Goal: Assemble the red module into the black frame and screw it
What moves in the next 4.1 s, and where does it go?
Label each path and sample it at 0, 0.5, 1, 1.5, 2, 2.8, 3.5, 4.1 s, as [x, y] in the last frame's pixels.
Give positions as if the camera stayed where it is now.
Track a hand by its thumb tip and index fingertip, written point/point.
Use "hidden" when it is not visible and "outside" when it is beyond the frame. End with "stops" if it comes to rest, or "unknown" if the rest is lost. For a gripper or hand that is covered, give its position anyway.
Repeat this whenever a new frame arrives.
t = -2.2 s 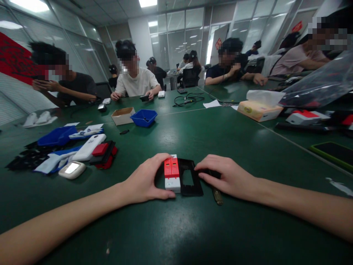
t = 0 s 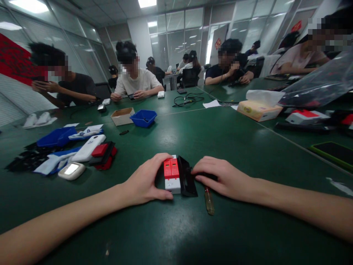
small black bracket: [124, 132] [125, 132] [125, 132] [148, 144] [157, 175] [158, 183] [158, 183] hidden
left hand: [175, 201]/[173, 157] [139, 133]/[141, 124] [135, 128]/[135, 123] [147, 148]/[151, 146] [161, 180]/[165, 173] [162, 169]/[162, 172] [175, 202]/[175, 162] [173, 202]/[173, 163]

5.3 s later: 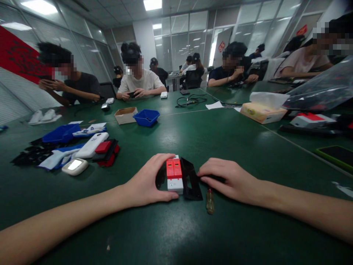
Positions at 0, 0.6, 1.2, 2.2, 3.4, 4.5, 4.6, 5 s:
black plastic frame: [191, 179] [193, 178] [190, 176] [191, 176] [196, 183] [204, 153] [203, 154] [207, 154]
left hand: [177, 198]/[176, 157] [177, 198]/[177, 159] [177, 198]/[177, 159] [176, 198]/[177, 159] [177, 207]/[177, 160] [177, 203]/[177, 160] stops
right hand: [204, 178]/[198, 180] [203, 180]/[198, 182] [204, 179]/[202, 182] [203, 180]/[197, 183] [205, 202]/[194, 176] [207, 154]/[200, 146] [206, 156]/[201, 148] [207, 155]/[204, 153]

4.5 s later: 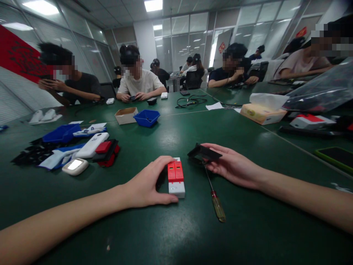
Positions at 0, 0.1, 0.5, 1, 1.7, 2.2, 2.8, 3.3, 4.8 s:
red and white module: [176, 177] [176, 177] [176, 177] [176, 177] [180, 177] [184, 180] [186, 175] [183, 176] [181, 177]
black plastic frame: [204, 154] [203, 154] [207, 155] [203, 153] [207, 173] [202, 178] [189, 172] [184, 181] [182, 183]
left hand: [177, 203]/[177, 161] [177, 202]/[177, 160] [177, 202]/[177, 161] [177, 202]/[178, 161] [179, 206]/[180, 157] [178, 207]/[175, 151] [176, 206]/[173, 152] [177, 205]/[181, 159] [177, 210]/[180, 162]
right hand: [207, 154]/[200, 146] [206, 156]/[201, 148] [207, 155]/[204, 153] [207, 166]/[202, 155] [206, 157]/[203, 166] [201, 165]/[197, 171] [190, 159]/[191, 170] [190, 172]/[183, 157] [193, 192]/[184, 165]

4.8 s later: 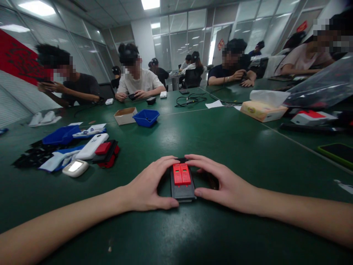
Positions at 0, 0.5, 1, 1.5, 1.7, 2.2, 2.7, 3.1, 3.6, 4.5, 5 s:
red and white module: [182, 177] [181, 176] [183, 180] [184, 180] [184, 180] [185, 179] [186, 174] [186, 175] [187, 180] stops
black plastic frame: [183, 183] [182, 186] [182, 181] [183, 182] [183, 183] [185, 181] [187, 181] [185, 184] [182, 191] stops
small black bracket: hidden hidden hidden hidden hidden hidden hidden hidden [161, 180] [153, 172] [149, 168]
left hand: [178, 211]/[180, 162] [178, 213]/[177, 161] [176, 202]/[182, 177] [175, 203]/[181, 173] [177, 213]/[184, 173] [174, 198]/[184, 170] [173, 198]/[179, 166] [173, 185]/[180, 161] [162, 195]/[175, 165] [163, 169]/[153, 177] [162, 169]/[154, 175]
right hand: [194, 192]/[184, 165] [196, 203]/[184, 164] [201, 204]/[187, 176] [201, 203]/[190, 178] [201, 202]/[189, 172] [196, 201]/[184, 166] [201, 189]/[187, 167] [205, 187]/[191, 171] [202, 205]/[190, 190] [204, 210]/[189, 196] [205, 208]/[189, 197]

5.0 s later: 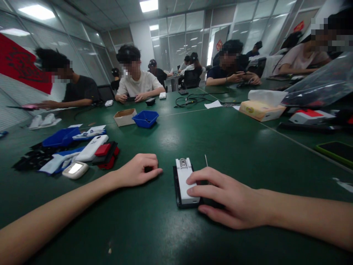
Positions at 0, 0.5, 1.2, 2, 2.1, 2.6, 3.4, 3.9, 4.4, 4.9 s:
black plastic frame: [179, 191] [178, 191] [178, 191] [181, 194] [181, 197] [186, 194] [184, 196] [185, 195] [184, 195] [176, 182]
small black bracket: [148, 169] [146, 171] [146, 173] [180, 166] [182, 164] [187, 166] [187, 174] [188, 173] [186, 178] [189, 174]
left hand: [161, 170]/[153, 176] [146, 176]/[149, 174] [151, 178]/[153, 179] [177, 168]/[183, 169] [179, 164]/[187, 168] [179, 166]/[184, 168] [185, 217]/[185, 154] [189, 216]/[187, 155] [186, 216]/[187, 156] [190, 202]/[186, 153]
right hand: [204, 208]/[188, 197] [204, 208]/[188, 197] [205, 204]/[191, 191] [200, 205]/[190, 186] [200, 204]/[189, 185] [198, 181]/[195, 171] [199, 179]/[192, 177] [200, 176]/[193, 175] [201, 181]/[194, 179] [201, 177]/[193, 175]

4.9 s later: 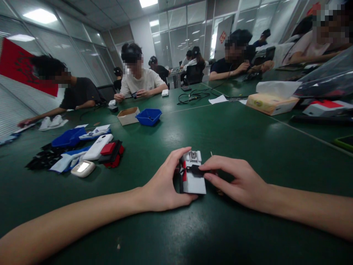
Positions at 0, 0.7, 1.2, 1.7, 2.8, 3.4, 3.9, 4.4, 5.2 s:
red and white module: [193, 174] [195, 175] [194, 174] [195, 172] [196, 173] [178, 157] [180, 158] stops
black plastic frame: [183, 179] [184, 182] [183, 180] [182, 176] [182, 172] [168, 152] [170, 154] stops
yellow-handled screwdriver: [218, 185] [218, 185] [218, 185] [218, 185] [218, 185] [213, 165] [205, 175] [228, 181] [227, 177]
small black bracket: [195, 171] [197, 170] [199, 168] [198, 168] [198, 185] [180, 156] [182, 159] [183, 160] [184, 161]
left hand: [197, 200]/[192, 149] [199, 205]/[201, 164] [198, 204]/[197, 170] [193, 193]/[200, 175] [207, 195]/[198, 156] [187, 157]/[179, 148] [190, 160]/[182, 149] stops
right hand: [208, 174]/[200, 172] [210, 173]/[199, 172] [207, 174]/[200, 165] [199, 173]/[190, 152] [205, 186]/[196, 157] [219, 189]/[208, 192] [222, 177]/[205, 178] [256, 196]/[228, 194] [252, 198]/[224, 193]

